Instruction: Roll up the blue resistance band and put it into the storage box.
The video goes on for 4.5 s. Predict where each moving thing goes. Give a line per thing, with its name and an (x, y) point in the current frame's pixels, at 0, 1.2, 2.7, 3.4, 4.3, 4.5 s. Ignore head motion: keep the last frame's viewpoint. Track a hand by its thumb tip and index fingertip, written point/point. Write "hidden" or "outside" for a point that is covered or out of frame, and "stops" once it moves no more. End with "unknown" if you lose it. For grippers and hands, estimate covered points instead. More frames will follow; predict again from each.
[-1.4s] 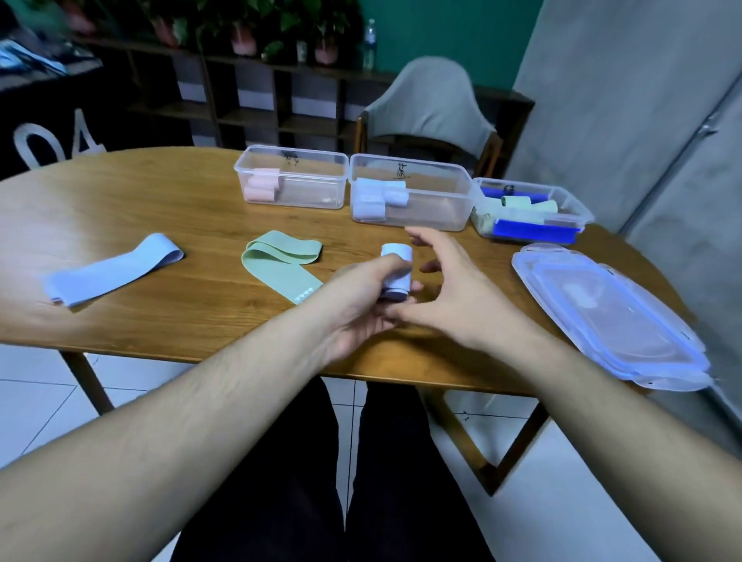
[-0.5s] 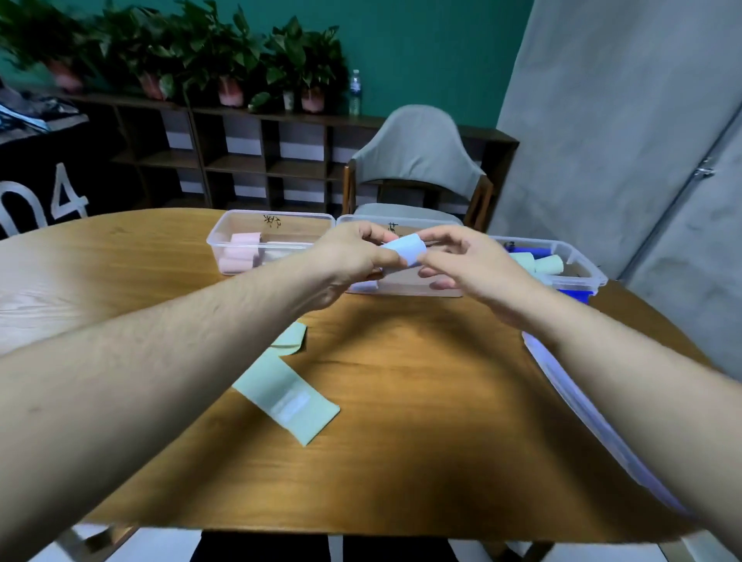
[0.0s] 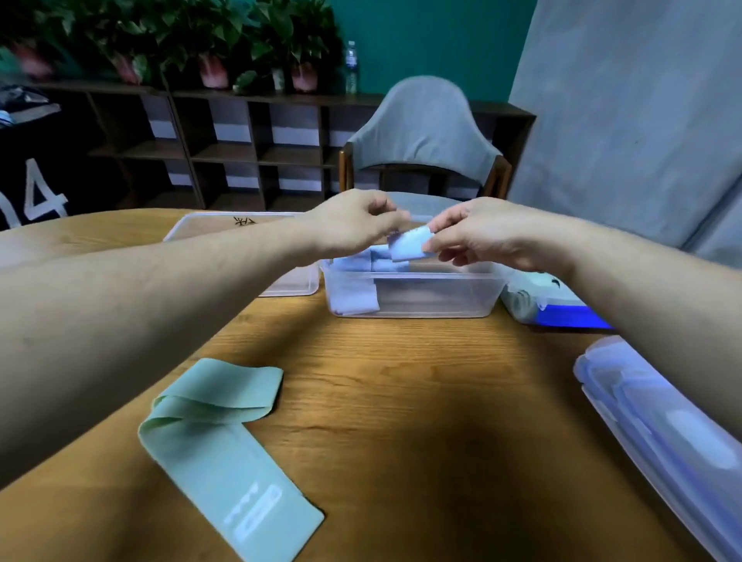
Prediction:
blue resistance band: (412, 243) (395, 287) stops
left hand: (411, 217)/(403, 227) (377, 259)/(391, 263) (4, 470)/(15, 400) (61, 482)/(63, 442) (351, 390)/(344, 381) (393, 355)/(379, 358)
right hand: (426, 255)/(426, 241) (406, 289)/(413, 281) (39, 458)/(74, 473) (94, 490)/(79, 437) (486, 483)/(506, 517) (469, 477)/(478, 499)

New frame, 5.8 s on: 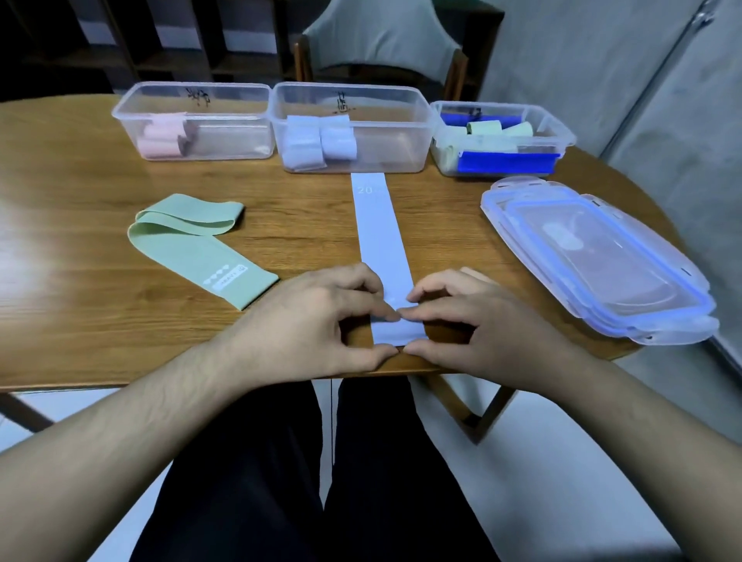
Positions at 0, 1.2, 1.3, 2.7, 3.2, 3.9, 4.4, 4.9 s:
blue resistance band: (384, 257) (380, 255) (379, 255) (378, 242) (386, 251) (386, 245) (390, 248) (389, 250)
left hand: (395, 351)/(398, 316) (382, 323)/(395, 309) (383, 321)/(394, 311) (385, 311)/(387, 291) (383, 311)/(390, 302) (383, 310)/(388, 287) (381, 297)/(392, 291) (383, 306)/(390, 287)
right hand: (408, 345)/(396, 316) (414, 327)/(402, 318) (417, 321)/(405, 314) (409, 296)/(406, 296) (409, 311)/(407, 307) (407, 295)/(405, 291) (409, 304)/(405, 295) (411, 293)/(400, 287)

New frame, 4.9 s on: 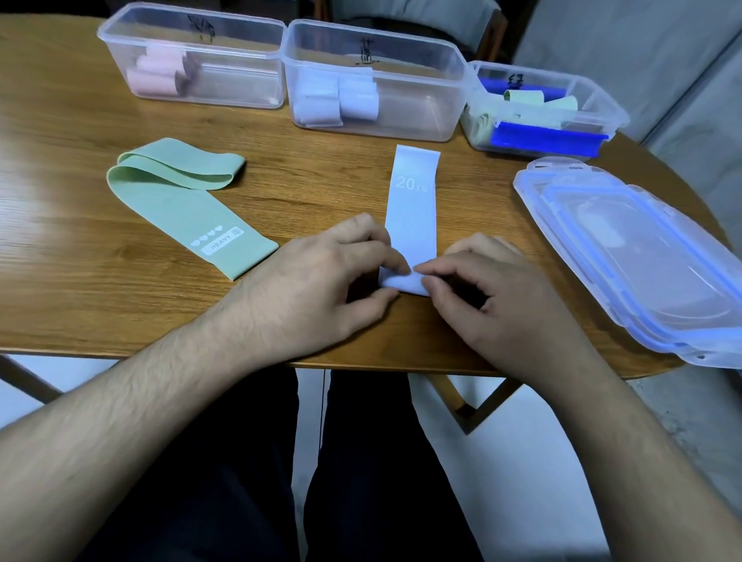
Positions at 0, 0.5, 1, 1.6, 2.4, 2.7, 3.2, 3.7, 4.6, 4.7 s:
blue resistance band: (410, 226) (411, 220) (411, 236) (411, 232) (409, 248) (409, 246) (410, 240) (412, 253) stops
left hand: (397, 291)/(406, 270) (394, 277)/(404, 257) (397, 299)/(408, 280) (399, 285)/(410, 259) (390, 294)/(405, 275) (397, 286)/(402, 275) (397, 280)/(406, 252) (392, 291)/(402, 269) (400, 278)/(410, 251) (396, 276)/(409, 253)
right hand: (431, 279)/(417, 271) (430, 285)/(419, 266) (430, 304)/(418, 287) (423, 297)/(421, 273) (432, 295)/(417, 280) (426, 294)/(417, 260) (422, 292)/(414, 259) (430, 295)/(419, 270) (426, 294)/(419, 265) (425, 291)/(417, 263)

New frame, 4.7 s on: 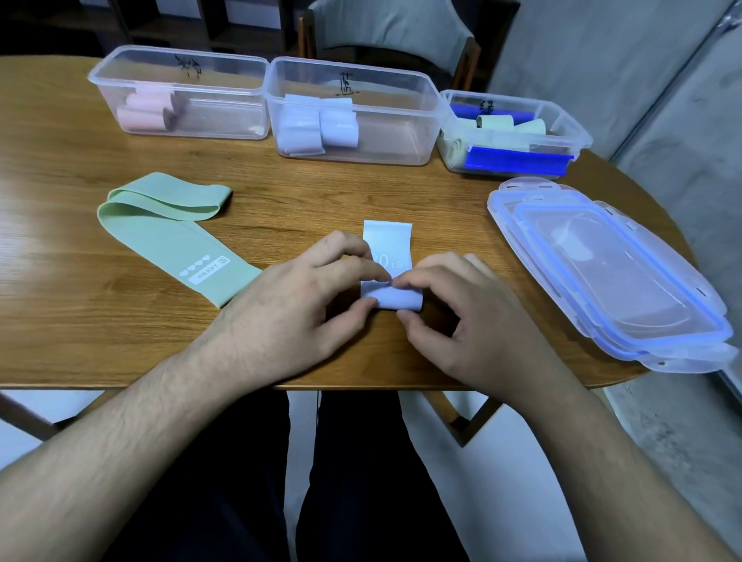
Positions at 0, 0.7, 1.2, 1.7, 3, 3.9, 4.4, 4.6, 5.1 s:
blue resistance band: (390, 276) (392, 295) (392, 297) (394, 285) (395, 290) (403, 281) (394, 240) (364, 211) (329, 148)
left hand: (374, 299)/(387, 275) (373, 316)/(388, 293) (374, 306)/(390, 291) (370, 304)/(385, 282) (375, 314)/(391, 271) (384, 277)/(395, 232) (392, 219)/(396, 222) (358, 212)/(367, 205) (325, 165)/(328, 141)
right hand: (404, 312)/(395, 284) (408, 318)/(402, 292) (405, 322)/(405, 298) (405, 307)/(402, 274) (405, 307)/(403, 273) (415, 299)/(411, 265) (379, 262)/(392, 236) (370, 246)/(361, 205) (359, 170)/(352, 136)

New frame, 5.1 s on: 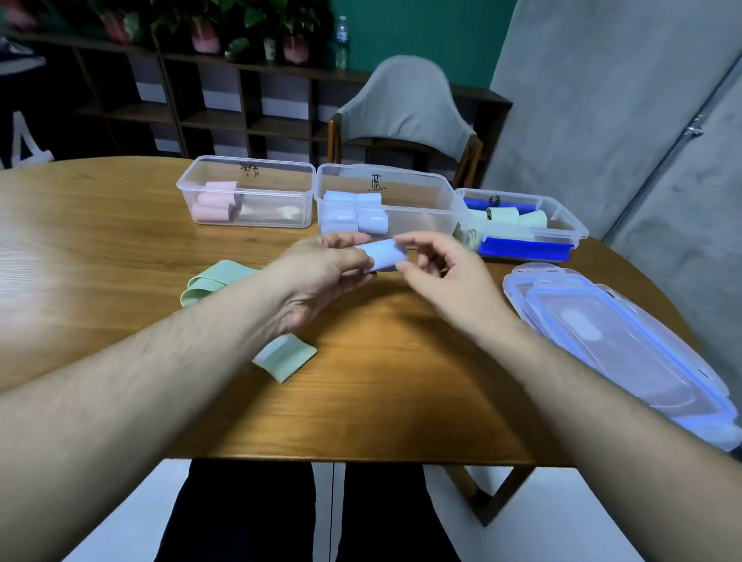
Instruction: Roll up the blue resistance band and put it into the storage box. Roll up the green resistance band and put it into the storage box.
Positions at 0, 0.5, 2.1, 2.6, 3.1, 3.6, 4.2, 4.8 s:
blue resistance band: (381, 255) (386, 189) (375, 213) stops
green resistance band: (226, 282) (226, 282) (226, 282) (226, 282) (266, 330) (351, 398) (390, 371) (392, 342)
left hand: (372, 262)/(375, 243) (370, 190)/(381, 176) (369, 204)/(373, 203) (345, 232)/(351, 227) (265, 299)/(263, 270) (348, 281)/(360, 290) (397, 259)/(398, 263) (385, 251)/(378, 247)
right hand: (400, 267)/(395, 241) (397, 195)/(392, 184) (394, 201)/(402, 204) (361, 237)/(354, 231) (331, 303)/(327, 307) (354, 318)/(357, 288) (400, 281)/(404, 283) (406, 278)/(414, 272)

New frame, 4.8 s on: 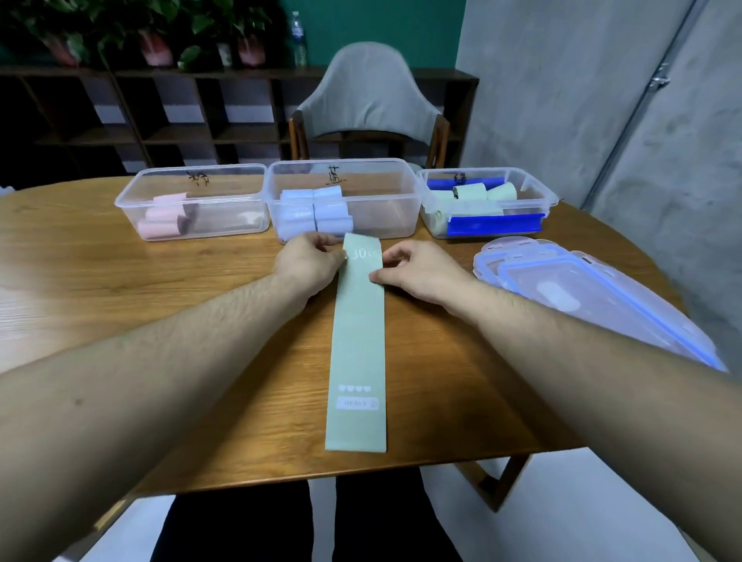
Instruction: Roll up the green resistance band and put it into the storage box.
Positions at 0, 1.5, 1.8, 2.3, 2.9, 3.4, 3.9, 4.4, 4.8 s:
green resistance band: (358, 342) (346, 353) (348, 347) (346, 344) (347, 335) (347, 330) (346, 343) (346, 337) (344, 331)
left hand: (345, 246)/(339, 243) (344, 432)/(352, 415) (347, 418)/(355, 408) (348, 429)/(358, 409) (342, 412)/(356, 390) (343, 410)/(357, 378) (341, 409)/(356, 383) (341, 389)/(353, 378) (341, 390)/(351, 370)
right hand: (368, 272)/(377, 265) (377, 432)/(365, 418) (378, 419)/(372, 424) (369, 427)/(366, 401) (369, 396)/(366, 394) (369, 400)/(366, 380) (369, 409)/(367, 395) (378, 402)/(372, 382) (376, 381)/(366, 365)

